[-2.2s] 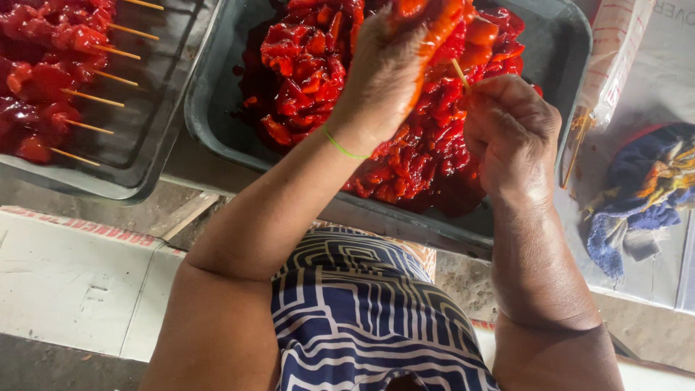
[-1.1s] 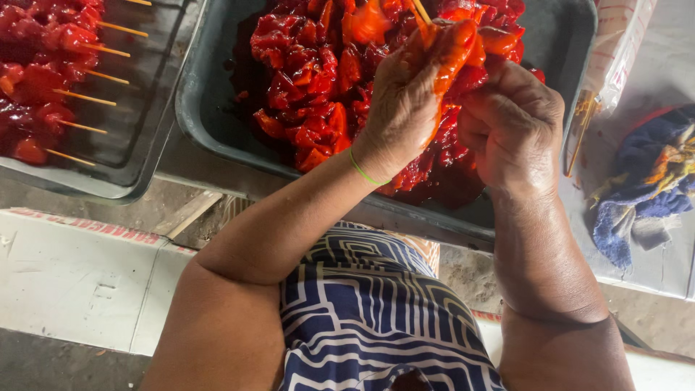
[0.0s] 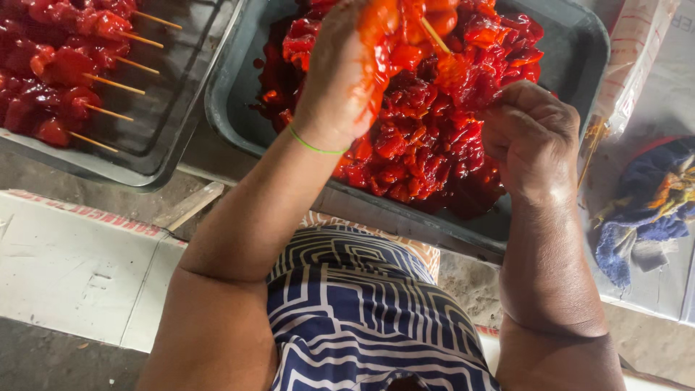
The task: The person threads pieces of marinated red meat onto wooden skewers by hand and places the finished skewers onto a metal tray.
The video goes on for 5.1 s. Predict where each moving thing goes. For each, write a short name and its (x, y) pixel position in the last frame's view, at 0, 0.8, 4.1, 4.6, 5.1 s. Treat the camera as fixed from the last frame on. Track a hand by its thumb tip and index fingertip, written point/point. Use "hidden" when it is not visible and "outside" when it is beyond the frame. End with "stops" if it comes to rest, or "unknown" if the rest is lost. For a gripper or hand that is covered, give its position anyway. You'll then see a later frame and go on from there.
wooden skewer with red meat: (465, 76) (487, 67) (460, 71) (461, 76) (479, 77)
red marinated meat piece: (410, 22) (435, 42) (412, 11) (415, 18) (474, 57)
left hand: outside/(419, 5) (422, 43)/(444, 8) outside outside (459, 43)/(486, 6)
right hand: (500, 113)/(495, 111) (510, 105)/(510, 107) (492, 112)/(498, 117) (491, 113)/(498, 118) (497, 108)/(503, 115)

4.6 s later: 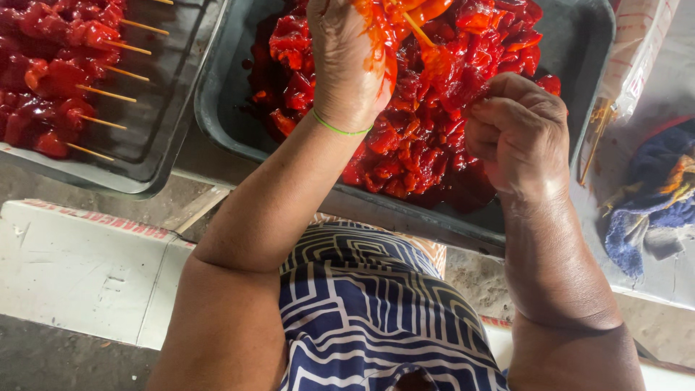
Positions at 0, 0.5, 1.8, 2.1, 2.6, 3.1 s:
wooden skewer with red meat: (451, 70) (469, 69) hidden hidden (536, 42) (514, 34)
red marinated meat piece: (400, 13) (463, 50) hidden hidden hidden hidden
red marinated meat piece: hidden hidden hidden (394, 109) (376, 64) (365, 30)
left hand: outside (447, 35)/outside unknown
right hand: (483, 105)/(490, 110) (489, 100)/(495, 107) (553, 69)/(573, 90) (552, 65)/(575, 92) (564, 69)/(567, 65) (546, 80)/(546, 84)

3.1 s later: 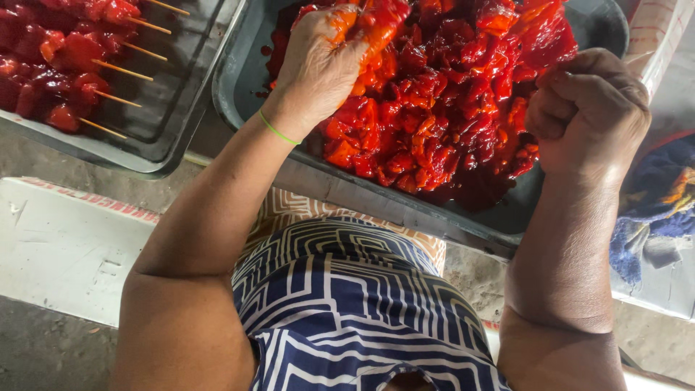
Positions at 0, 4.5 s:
wooden skewer with red meat: (538, 30) (467, 47)
red marinated meat piece: (384, 17) outside
left hand: (376, 30)/(391, 20) outside
right hand: (567, 79)/(567, 84) (506, 104)/(503, 101)

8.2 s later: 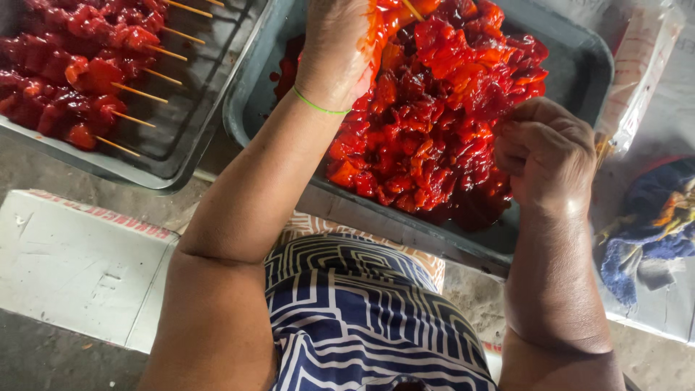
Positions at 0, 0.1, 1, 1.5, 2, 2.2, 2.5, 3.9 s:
wooden skewer with red meat: (458, 65) (456, 57) (455, 56) (442, 66) (442, 74) (443, 77) (448, 81) hidden
red marinated meat piece: hidden hidden outside outside (398, 5) (401, 7) (419, 16) hidden
right hand: (517, 126)/(513, 123) (519, 128)/(513, 124) (509, 130)/(507, 126) (496, 132)/(494, 129) (490, 133)/(489, 132) (488, 133)/(490, 132) (490, 135)/(490, 135) (577, 97)/(586, 123)

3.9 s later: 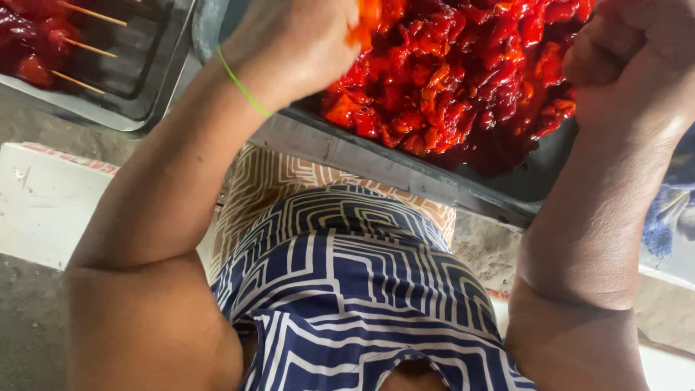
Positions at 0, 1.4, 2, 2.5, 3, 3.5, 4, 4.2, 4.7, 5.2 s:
red marinated meat piece: hidden hidden hidden hidden (333, 38) outside outside outside outside outside
left hand: (346, 25)/(350, 23) (292, 58)/(293, 55) (288, 2)/outside (307, 10)/outside (329, 55)/(315, 53) outside outside outside outside outside
right hand: outside/(643, 34) outside/(639, 24) outside/(645, 25) outside/(652, 35) outside/(636, 26) outside (589, 19)/(593, 21) (581, 23)/(585, 23) (577, 30)/(572, 24) (571, 24)/(560, 16)

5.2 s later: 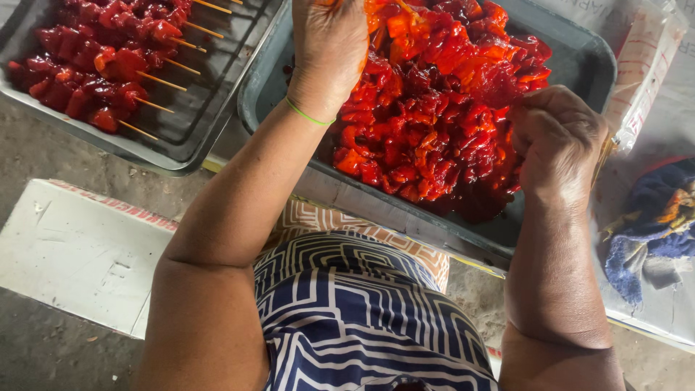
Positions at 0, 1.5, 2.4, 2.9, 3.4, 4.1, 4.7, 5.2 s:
wooden skewer with red meat: (456, 54) (461, 48) (458, 59) (450, 46) (436, 10) outside outside hidden
red marinated meat piece: (376, 13) outside (423, 10) outside outside hidden hidden hidden
left hand: outside/(368, 2) outside outside (435, 11)/outside (363, 80)/(365, 60) (311, 60)/(303, 28) (301, 55)/(294, 2) (341, 83)/(341, 62)
right hand: (527, 113)/(520, 107) (511, 117)/(513, 115) (504, 117)/(501, 111) (507, 115)/(503, 112) (499, 79)/(499, 76) outside outside outside

